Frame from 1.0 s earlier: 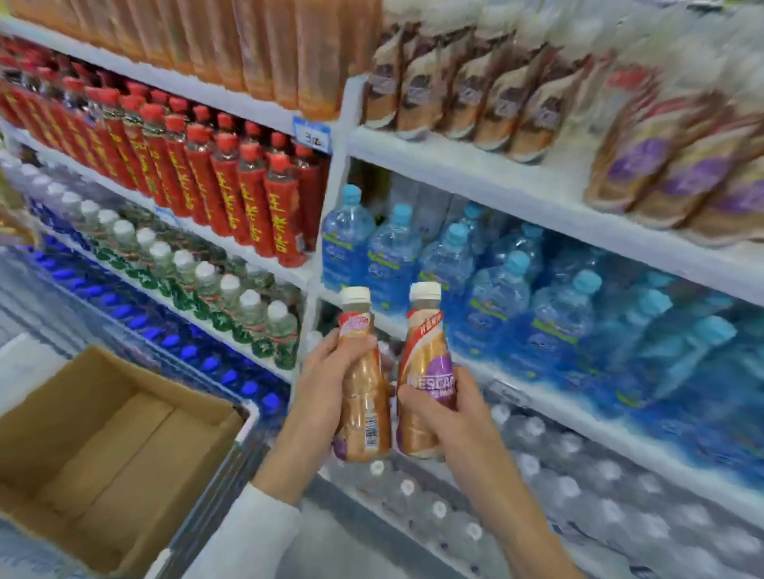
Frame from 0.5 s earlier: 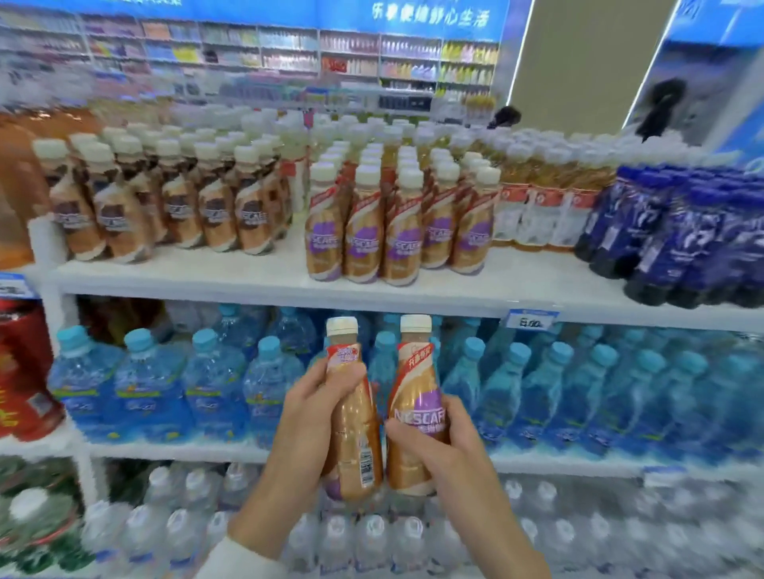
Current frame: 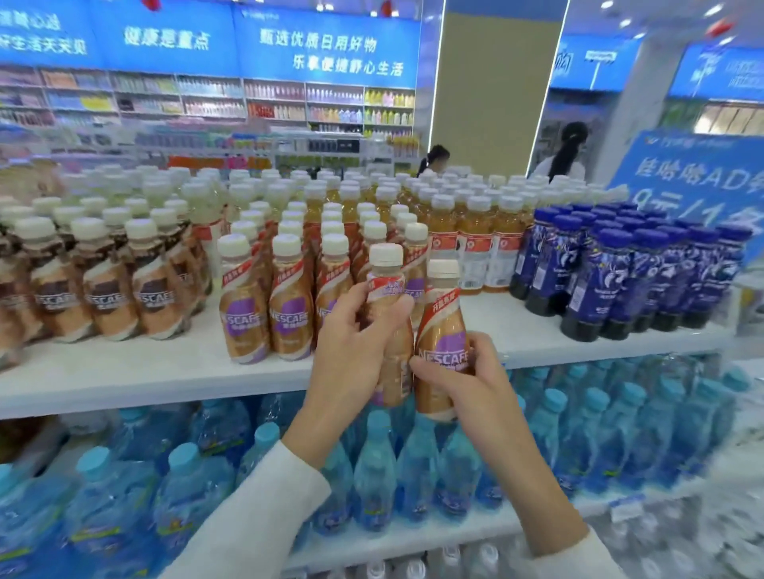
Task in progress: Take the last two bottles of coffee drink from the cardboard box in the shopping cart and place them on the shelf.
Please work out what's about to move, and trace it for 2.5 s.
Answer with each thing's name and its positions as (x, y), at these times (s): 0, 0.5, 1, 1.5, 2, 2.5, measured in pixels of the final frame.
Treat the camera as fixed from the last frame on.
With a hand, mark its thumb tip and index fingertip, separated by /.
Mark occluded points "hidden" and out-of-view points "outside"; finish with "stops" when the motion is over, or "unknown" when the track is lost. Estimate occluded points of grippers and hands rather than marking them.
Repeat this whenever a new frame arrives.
Nescafe coffee bottle with purple label: (388, 330) (416, 297) (415, 299) (412, 298) (408, 299) (399, 299)
Nescafe coffee bottle with purple label: (442, 344) (458, 298) (457, 296) (454, 296) (451, 296) (440, 297)
left hand: (405, 298)/(402, 284) (432, 279)/(421, 259) (453, 328)/(395, 287) (428, 333)/(395, 295) (415, 338)/(389, 305) (414, 340)/(378, 312)
right hand: (411, 361)/(435, 340) (435, 315)/(457, 290) (443, 337)/(462, 299) (444, 338)/(459, 302) (443, 341)/(460, 302) (431, 339)/(447, 301)

